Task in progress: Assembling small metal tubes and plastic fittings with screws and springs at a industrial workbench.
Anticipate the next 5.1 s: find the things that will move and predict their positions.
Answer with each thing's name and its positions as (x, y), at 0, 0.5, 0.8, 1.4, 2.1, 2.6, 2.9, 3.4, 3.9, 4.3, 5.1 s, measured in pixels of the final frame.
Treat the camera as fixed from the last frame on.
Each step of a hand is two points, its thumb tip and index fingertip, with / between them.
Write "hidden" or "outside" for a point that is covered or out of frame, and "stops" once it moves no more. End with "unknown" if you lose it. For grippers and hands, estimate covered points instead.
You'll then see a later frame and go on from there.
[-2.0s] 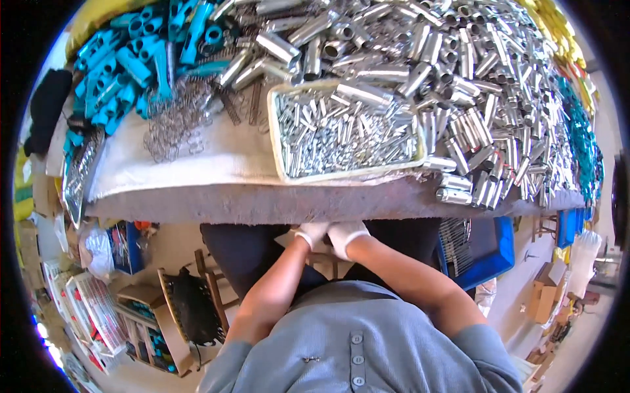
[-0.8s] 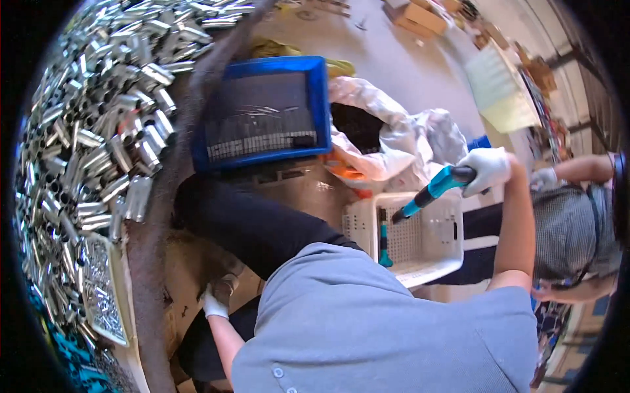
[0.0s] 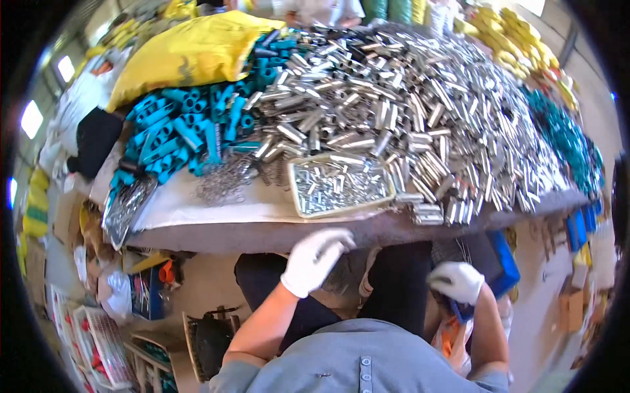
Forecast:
wide steel outer tube: hidden hidden hidden (261, 136) (265, 184) (306, 208) (274, 209) (252, 187) (295, 196) (316, 198) (292, 242)
slotted steel inner tube: hidden hidden hidden hidden hidden hidden hidden hidden hidden (442, 116) (328, 251)
thin steel rod: hidden hidden hidden hidden (474, 234) (324, 210) (300, 198) hidden hidden hidden (353, 257)
left hand: (335, 247)/(340, 239) (274, 186)/(270, 173) (265, 181)/(269, 169) (276, 150)/(268, 127) (249, 192)/(250, 185) (286, 197)/(290, 190) (255, 199)/(267, 195) (234, 185)/(241, 174) (289, 199)/(280, 185) (296, 201)/(297, 194) (285, 241)/(291, 230)
right hand: (430, 291)/(428, 284) (328, 223)/(332, 221) (357, 170)/(356, 171) (371, 195)/(371, 194) (476, 223)/(470, 225) (332, 214)/(322, 186) (297, 204)/(292, 196) (370, 159)/(367, 150) (461, 84)/(465, 85) (472, 125)/(466, 119) (359, 257)/(346, 231)

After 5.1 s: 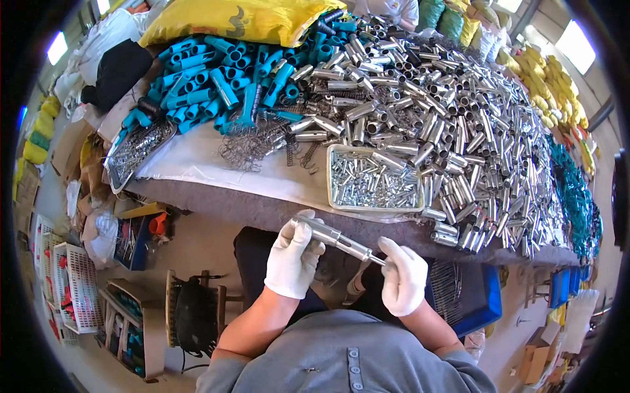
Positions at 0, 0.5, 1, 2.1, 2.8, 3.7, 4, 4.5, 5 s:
wide steel outer tube: (317, 230) (320, 230) (328, 234) (366, 284) (359, 279) (367, 281) (369, 284) (352, 286) (350, 288)
slotted steel inner tube: (354, 249) (347, 240) (348, 247) (388, 260) (376, 257) (385, 262) (398, 269) (383, 273) (383, 280)
thin steel rod: (378, 260) (363, 246) (366, 258) hidden hidden hidden hidden hidden hidden
thin steel rod with head: hidden hidden hidden hidden hidden (455, 276) (438, 276) (414, 267) (411, 273)
left hand: (311, 227)/(318, 217) (312, 236)/(319, 224) (330, 234)/(338, 225) (372, 261)/(384, 265) (365, 264)/(372, 257) (372, 270)/(378, 262) (380, 271)/(388, 267) (365, 276)/(373, 273) (366, 282)/(376, 279)
right hand: (382, 262)/(380, 233) (374, 255)/(373, 227) (372, 266)/(376, 235) (402, 250)/(387, 244) (432, 282)/(433, 281) (444, 284)/(443, 283) (453, 283)/(454, 278) (418, 273)/(418, 263) (401, 287)/(401, 276)

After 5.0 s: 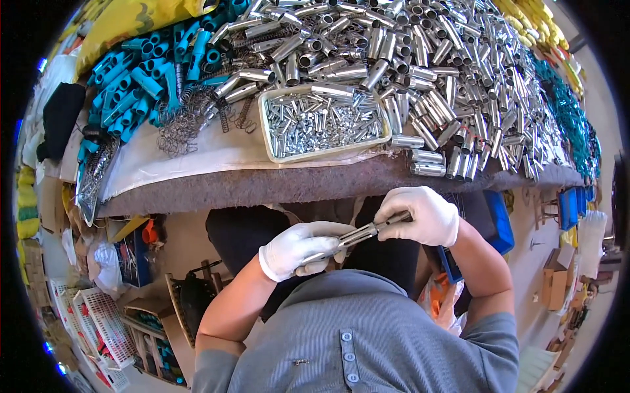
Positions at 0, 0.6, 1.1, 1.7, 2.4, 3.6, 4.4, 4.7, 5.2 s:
wide steel outer tube: (323, 252) (331, 251) (328, 253) (313, 244) (313, 249) (269, 242) (247, 236) (262, 229) (261, 227)
slotted steel inner tube: (359, 235) (360, 236) (355, 236) (344, 219) (341, 225) (273, 200) (254, 194) (279, 200) (273, 207)
left hand: (338, 241)/(353, 234) (340, 247)/(359, 236) (338, 250)/(354, 234) (327, 234)/(344, 220) (327, 240)/(340, 226) (267, 227)/(276, 204) (241, 217)/(255, 195) (262, 223)/(277, 206) (261, 221)/(270, 215)
right hand: (383, 239)/(381, 225) (384, 225)/(377, 216) (375, 231)/(376, 225) (360, 201)/(352, 202) (354, 205)/(358, 209) (272, 131)/(275, 122) (291, 127)/(275, 122) (301, 174)/(284, 170) (259, 184)/(255, 185)

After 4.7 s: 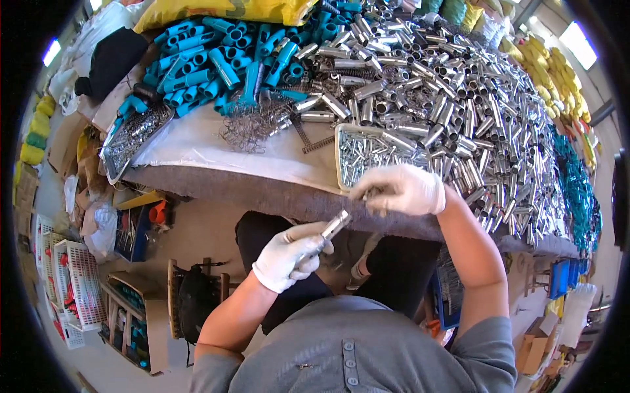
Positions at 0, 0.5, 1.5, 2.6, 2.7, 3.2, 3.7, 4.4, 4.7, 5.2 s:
teal plastic housing: hidden hidden (368, 215) (359, 264) (358, 265) (349, 243) (343, 232) (345, 230) (352, 229) (354, 231)
small steel pin: hidden hidden hidden hidden hidden hidden hidden hidden (357, 227) (357, 240)
left hand: (317, 240)/(331, 229) (315, 238)/(321, 235) (334, 239)/(340, 233) (360, 250)/(364, 253) (361, 250)/(364, 251) (335, 242)/(352, 242) (327, 232)/(342, 238) (330, 226)/(341, 238) (338, 227)/(353, 229) (351, 243)/(350, 230)
right hand: (368, 207)/(352, 200) (327, 206)/(318, 205) (373, 195)/(366, 197) (376, 237)/(362, 236) (375, 238)/(361, 236) (389, 173)/(386, 169) (396, 164)/(393, 159) (391, 186)/(386, 177) (366, 235)/(364, 230) (358, 247)/(362, 233)

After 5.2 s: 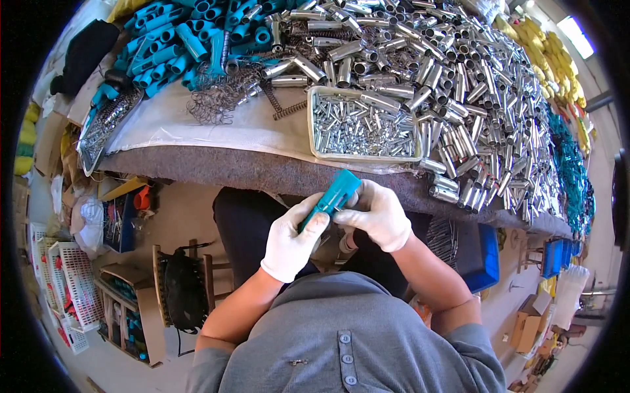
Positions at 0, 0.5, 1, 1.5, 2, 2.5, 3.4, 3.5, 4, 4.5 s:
wide steel outer tube: hidden hidden hidden (293, 264) (308, 254) (311, 255) (315, 250) (320, 248) stops
teal plastic housing: (331, 199) (333, 205) (314, 197) (281, 201) (303, 189) (312, 192) (317, 189) (324, 187) (331, 187) (335, 189)
small steel pin: (335, 210) (335, 215) (312, 207) hidden hidden hidden hidden hidden hidden hidden
left hand: (326, 213)/(327, 199) (323, 216)/(326, 203) (312, 218)/(308, 205) (271, 201)/(287, 202) (289, 187)/(310, 190) (295, 188)/(323, 187) (300, 186)/(323, 188) (307, 185)/(328, 189) (321, 187)/(336, 178) (331, 192)/(332, 177)
right hand: (337, 218)/(340, 203) (339, 213)/(329, 196) (320, 215)/(321, 191) (369, 142)/(369, 137) (392, 124)/(378, 114) (363, 145)/(365, 144) (357, 175)/(355, 166) (340, 191)/(337, 185) (345, 192)/(344, 190) (349, 203)/(345, 196)

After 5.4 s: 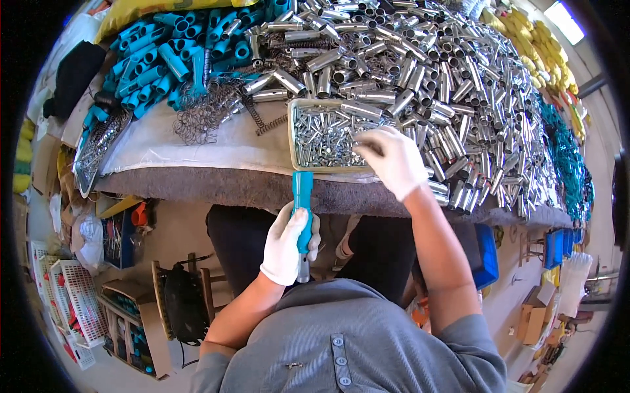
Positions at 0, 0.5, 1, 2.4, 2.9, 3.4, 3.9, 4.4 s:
wide steel outer tube: (303, 269) (303, 266) (308, 278) (299, 267) (295, 223) (300, 241) (319, 240) (324, 247)
teal plastic housing: (302, 209) (304, 203) (328, 209) (291, 204) (263, 175) (285, 169) (305, 185) (315, 195)
left hand: (301, 208)/(310, 205) (286, 198)/(310, 201) (305, 201)/(341, 217) (267, 201)/(303, 201) (240, 179)/(271, 169) (272, 165)/(294, 180) (306, 188)/(310, 183) (321, 201)/(318, 192)
right hand: (359, 148)/(356, 143) (348, 183)/(353, 176) (342, 223)/(349, 219) (325, 234)/(324, 206) (289, 238)/(295, 228) (530, 138)/(530, 136) (527, 115)/(529, 120) (512, 113)/(515, 113)

